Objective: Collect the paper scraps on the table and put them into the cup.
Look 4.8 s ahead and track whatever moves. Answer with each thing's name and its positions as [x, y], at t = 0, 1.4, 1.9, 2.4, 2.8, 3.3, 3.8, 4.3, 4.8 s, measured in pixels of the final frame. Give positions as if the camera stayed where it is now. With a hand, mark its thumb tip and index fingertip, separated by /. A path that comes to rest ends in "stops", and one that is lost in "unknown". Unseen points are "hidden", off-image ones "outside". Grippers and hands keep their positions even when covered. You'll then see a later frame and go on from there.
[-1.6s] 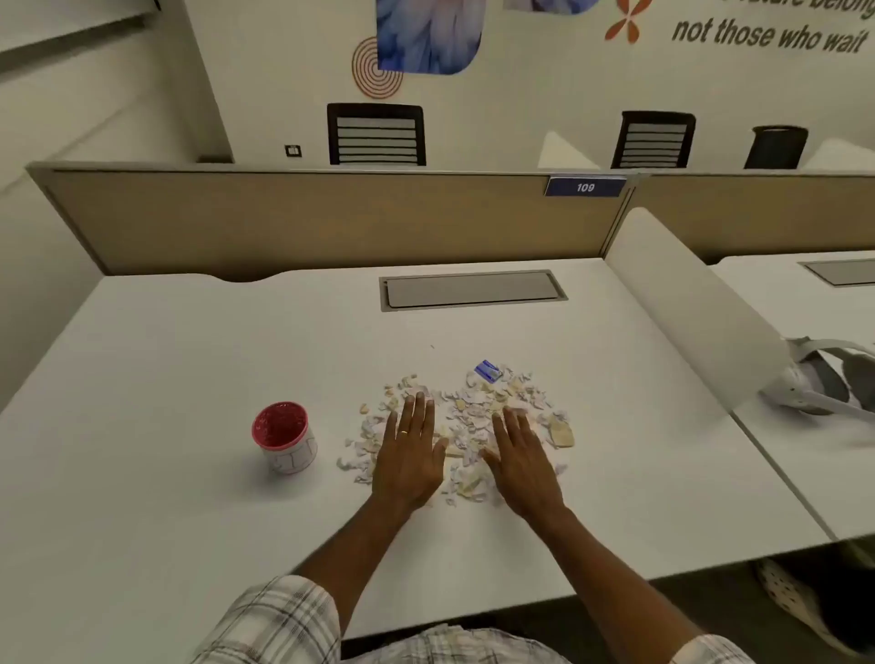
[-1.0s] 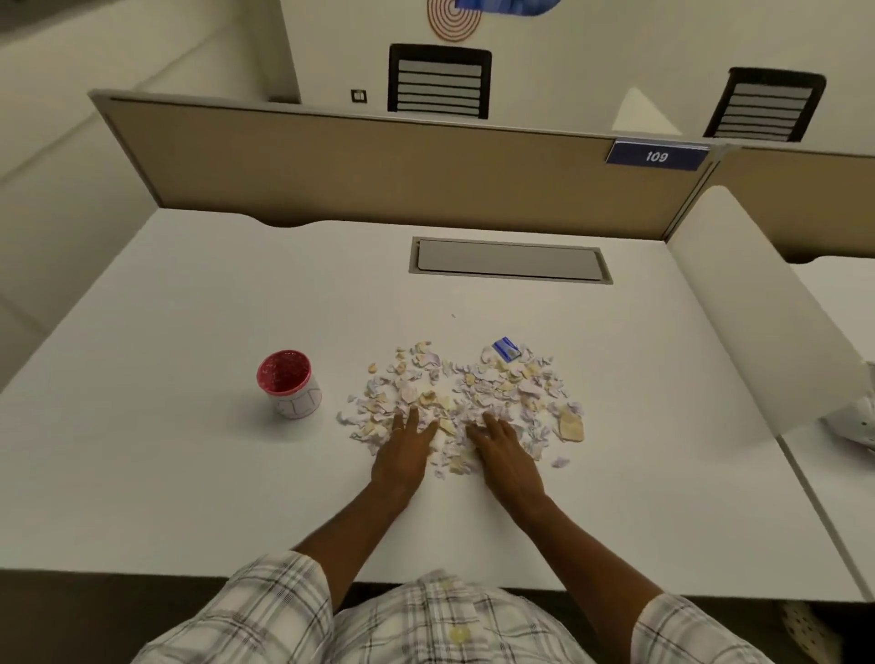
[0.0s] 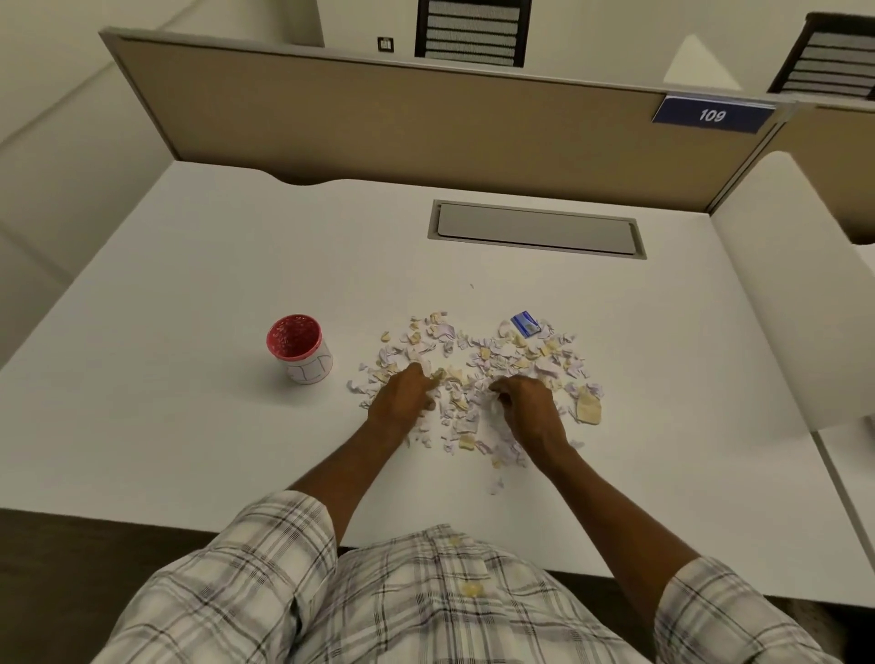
bunch of paper scraps: [427, 376] [294, 331] [274, 324] [273, 327] [296, 349] stops
bunch of paper scraps: [500, 392] [353, 319] [294, 315] [285, 317] hidden hidden hidden hidden hidden
bunch of paper scraps: hidden hidden hidden hidden hidden hidden [392, 351] [417, 379] [414, 395]
bunch of paper scraps: hidden hidden hidden hidden hidden hidden [450, 406] [469, 421] [452, 416]
left hand: [439, 385]/[431, 399] [290, 327]/[290, 324] [269, 327]/[276, 325] [270, 329]/[271, 311] [279, 330]/[279, 316] [298, 341]/[300, 333] [381, 411]/[382, 387] [431, 403]/[420, 356] [403, 403]/[416, 391]
right hand: [506, 396]/[491, 386] [356, 321]/[353, 313] [298, 318]/[295, 312] [287, 313]/[282, 307] [305, 316]/[301, 300] [341, 398]/[328, 382] [450, 424]/[458, 402] [490, 413]/[477, 399] [446, 435]/[458, 398]

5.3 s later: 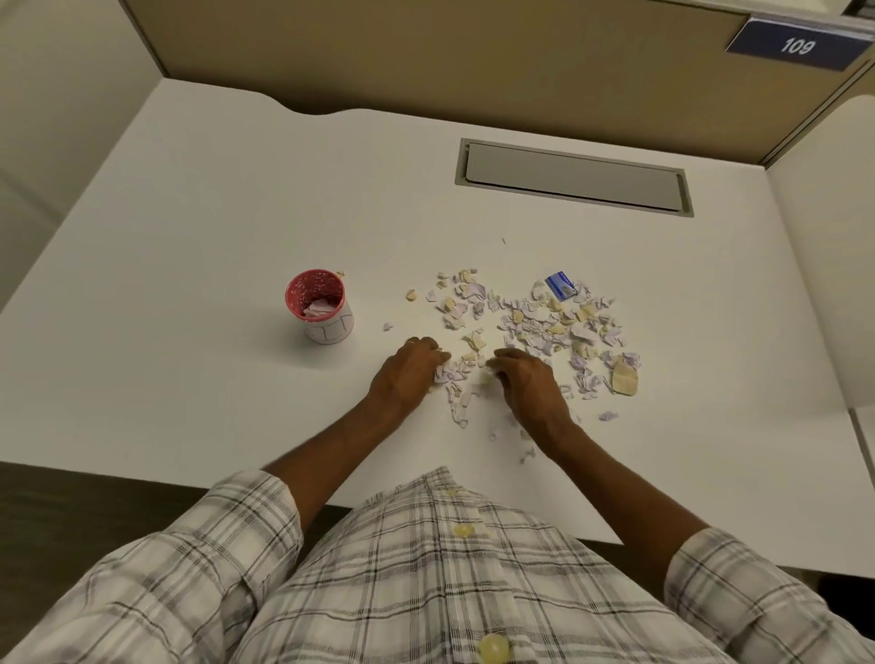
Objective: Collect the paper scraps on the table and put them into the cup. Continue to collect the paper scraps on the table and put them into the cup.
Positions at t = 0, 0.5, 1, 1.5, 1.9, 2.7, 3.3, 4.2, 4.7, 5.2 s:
bunch of paper scraps: [443, 367] [414, 318] [303, 273] [313, 297] hidden hidden hidden hidden hidden hidden
bunch of paper scraps: [492, 367] [504, 335] [469, 317] [352, 263] [306, 281] [317, 302] stops
left hand: [443, 364]/[440, 361] [434, 318]/[439, 299] [303, 272]/[308, 254] [302, 287]/[303, 252] [278, 292]/[278, 261] [342, 299]/[334, 312] [363, 295]/[320, 322] [364, 307]/[324, 313] [382, 303]/[321, 319] [438, 372]/[428, 353]
right hand: [500, 372]/[489, 364] [500, 344]/[498, 331] [462, 326]/[463, 312] [346, 277]/[345, 264] [312, 284]/[300, 270] [368, 325]/[373, 310] [447, 321]/[438, 311] [464, 351]/[451, 327] [489, 409]/[487, 382] [535, 417]/[555, 384]

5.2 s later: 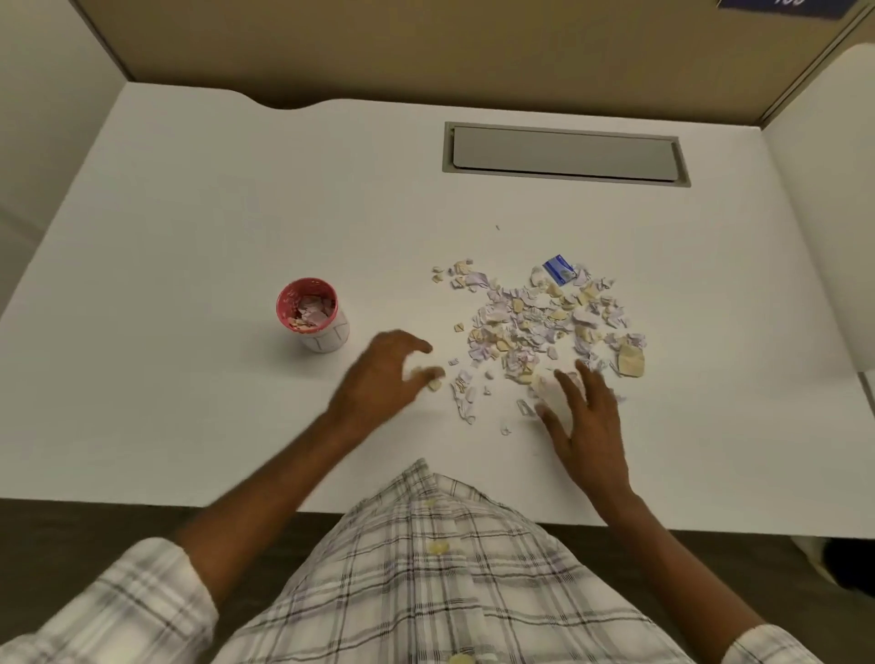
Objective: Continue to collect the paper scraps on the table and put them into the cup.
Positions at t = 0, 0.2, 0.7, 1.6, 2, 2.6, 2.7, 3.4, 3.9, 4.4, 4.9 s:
bunch of paper scraps: [462, 393] [462, 392] [469, 363] [466, 373] [464, 370] [465, 356] [461, 354] [308, 295] [304, 298] [276, 296] hidden
bunch of paper scraps: hidden [543, 403] [529, 372] [547, 392] [526, 385] [542, 357] [544, 355] [468, 315] [335, 270] [303, 291] [309, 308]
left hand: [442, 372]/[430, 353] [476, 418]/[455, 367] [478, 390]/[465, 332] [475, 405]/[473, 348] [454, 388]/[462, 370] [460, 356]/[464, 351] [458, 352]/[462, 347] [301, 294]/[307, 285] [307, 305]/[303, 290] [288, 304]/[279, 276] [295, 300]/[298, 284]
right hand: [543, 408]/[561, 373] [534, 438]/[581, 384] [526, 385]/[529, 365] [544, 415]/[550, 360] [543, 404]/[527, 392] [547, 363]/[541, 353] [547, 361]/[543, 351] [466, 316]/[467, 308] [333, 270]/[333, 263] [306, 295]/[295, 278] [315, 287]/[319, 277]

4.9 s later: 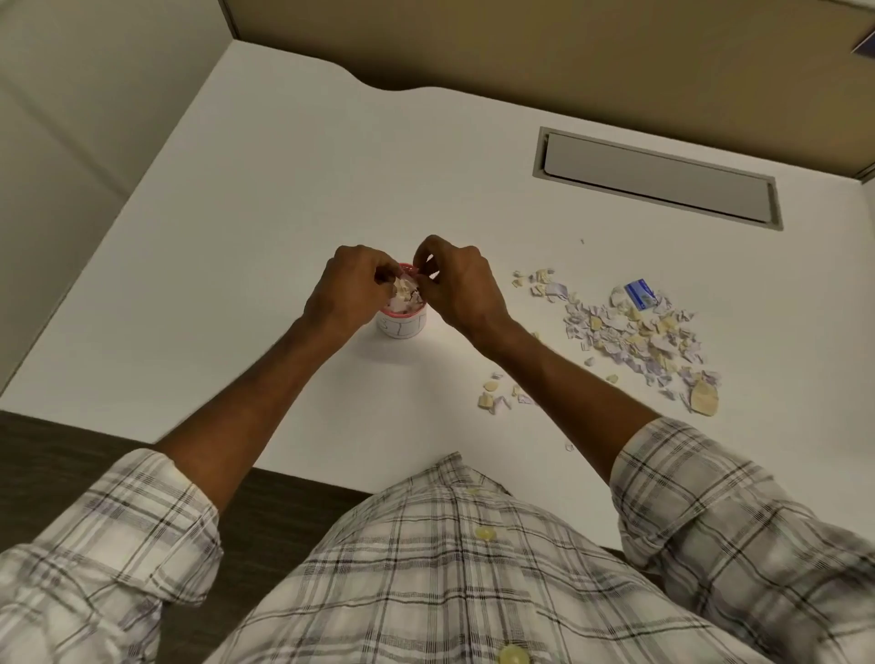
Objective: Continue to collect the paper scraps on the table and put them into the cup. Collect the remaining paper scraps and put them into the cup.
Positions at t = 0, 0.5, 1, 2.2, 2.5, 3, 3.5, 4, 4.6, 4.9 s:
bunch of paper scraps: hidden hidden hidden [576, 392] [557, 364] [566, 367] [536, 382] [544, 381] [526, 373] [520, 378]
bunch of paper scraps: hidden hidden [621, 402] [621, 402] [644, 397] [632, 412] [664, 433] [629, 416] [620, 420] [618, 409]
left hand: [393, 283]/[396, 267] [403, 303]/[409, 293] [408, 267]/[413, 264] [591, 450]/[589, 362] [555, 394]/[560, 358] [586, 397]/[587, 363] [624, 447]/[622, 403] [552, 380]/[548, 375] [525, 385]/[537, 372] [515, 373]/[524, 374]
right hand: [418, 274]/[422, 265] [508, 410]/[500, 397] [599, 455]/[617, 413] [683, 399]/[711, 368] [633, 414]/[647, 393] [627, 417]/[628, 407] [644, 450]/[689, 403] [628, 424]/[622, 408] [637, 449]/[617, 413] [626, 407]/[617, 401]

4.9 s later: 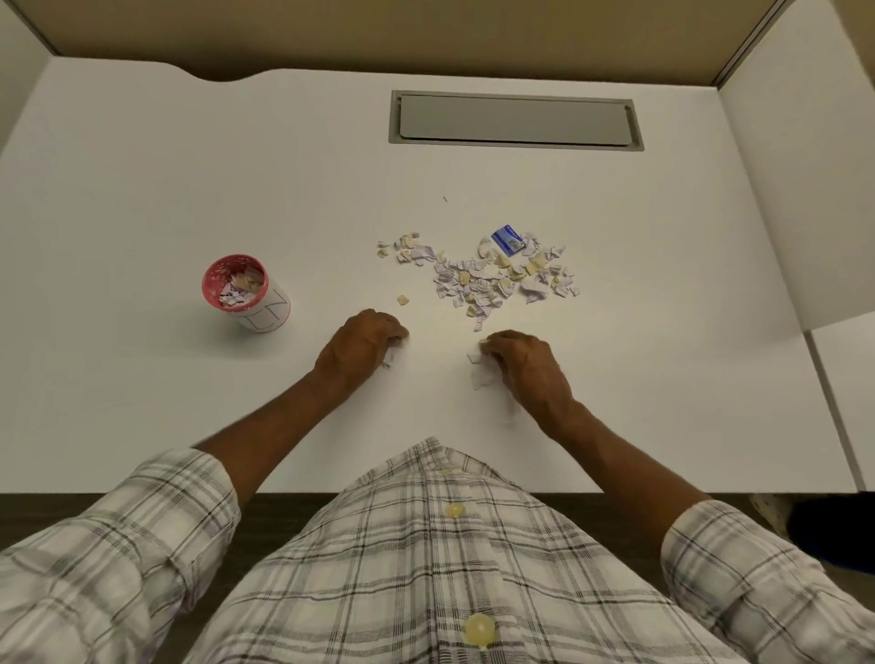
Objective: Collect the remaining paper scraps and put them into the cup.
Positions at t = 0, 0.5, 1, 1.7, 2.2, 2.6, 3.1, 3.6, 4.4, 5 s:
bunch of paper scraps: [392, 346] [298, 274] [236, 283] [195, 272] [168, 268] [209, 264] hidden hidden hidden hidden
bunch of paper scraps: [484, 357] [499, 336] [466, 319] [223, 243] [225, 283] [238, 285] stops
bunch of paper scraps: hidden hidden hidden hidden hidden hidden hidden [494, 377] [487, 367] [459, 329]
left hand: [385, 343]/[397, 342] [321, 273]/[327, 257] [250, 284]/[248, 266] [207, 269]/[198, 253] [169, 263]/[162, 254] [206, 259]/[209, 254] [246, 289]/[258, 279] [250, 287]/[255, 277] [242, 276]/[248, 267] [384, 378]/[383, 355]
right hand: [495, 354]/[488, 349] [493, 336]/[495, 326] [457, 319]/[459, 309] [220, 243]/[217, 235] [213, 290]/[211, 276] [263, 275]/[254, 274] [485, 387]/[487, 374] [487, 411]/[491, 403] [473, 389]/[523, 342] [468, 347]/[469, 328]

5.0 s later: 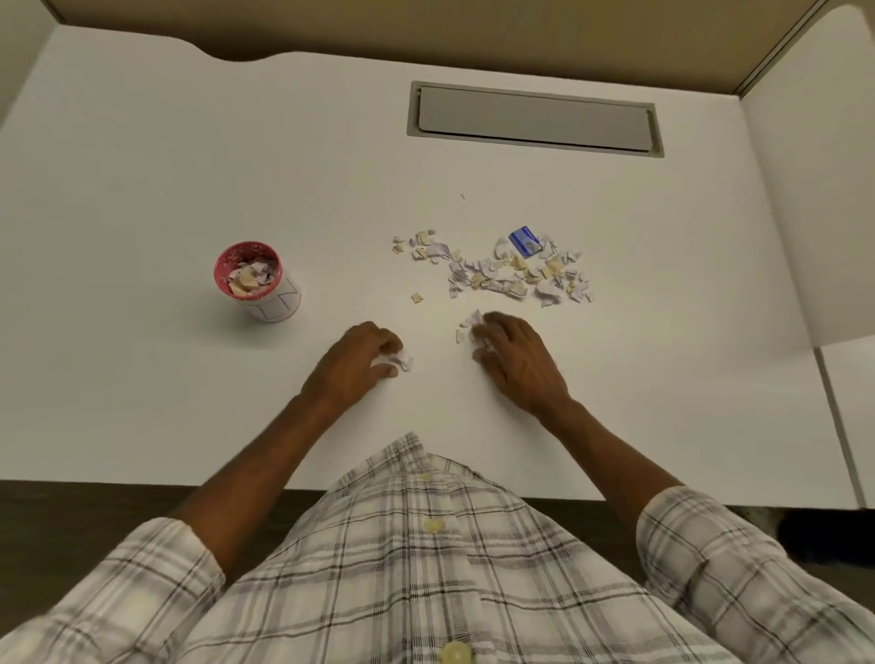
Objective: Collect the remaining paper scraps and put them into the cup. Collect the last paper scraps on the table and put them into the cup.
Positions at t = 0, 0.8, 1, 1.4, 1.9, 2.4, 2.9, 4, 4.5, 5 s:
bunch of paper scraps: [425, 246] [437, 259] [437, 292] [416, 323] [414, 313] [398, 324] [402, 350] [250, 268] [247, 273] hidden
bunch of paper scraps: [473, 330] [488, 311] [497, 329] [471, 331] [513, 350] [480, 351] [488, 358] [460, 344] [341, 281] [228, 271]
left hand: [395, 376]/[395, 353] [453, 282]/[453, 238] [438, 294]/[441, 275] [423, 344]/[414, 307] [433, 339]/[439, 322] [408, 348]/[410, 323] [407, 362]/[408, 360] [252, 268]/[256, 247] [226, 261]/[227, 229] [199, 287]/[195, 246]
right hand: [482, 349]/[483, 330] [485, 326]/[495, 311] [497, 315]/[510, 309] [463, 323]/[463, 302] [495, 389]/[535, 323] [490, 368]/[477, 344] [529, 406]/[494, 365] [467, 345]/[457, 335] [350, 285]/[338, 273] [245, 277]/[215, 253]

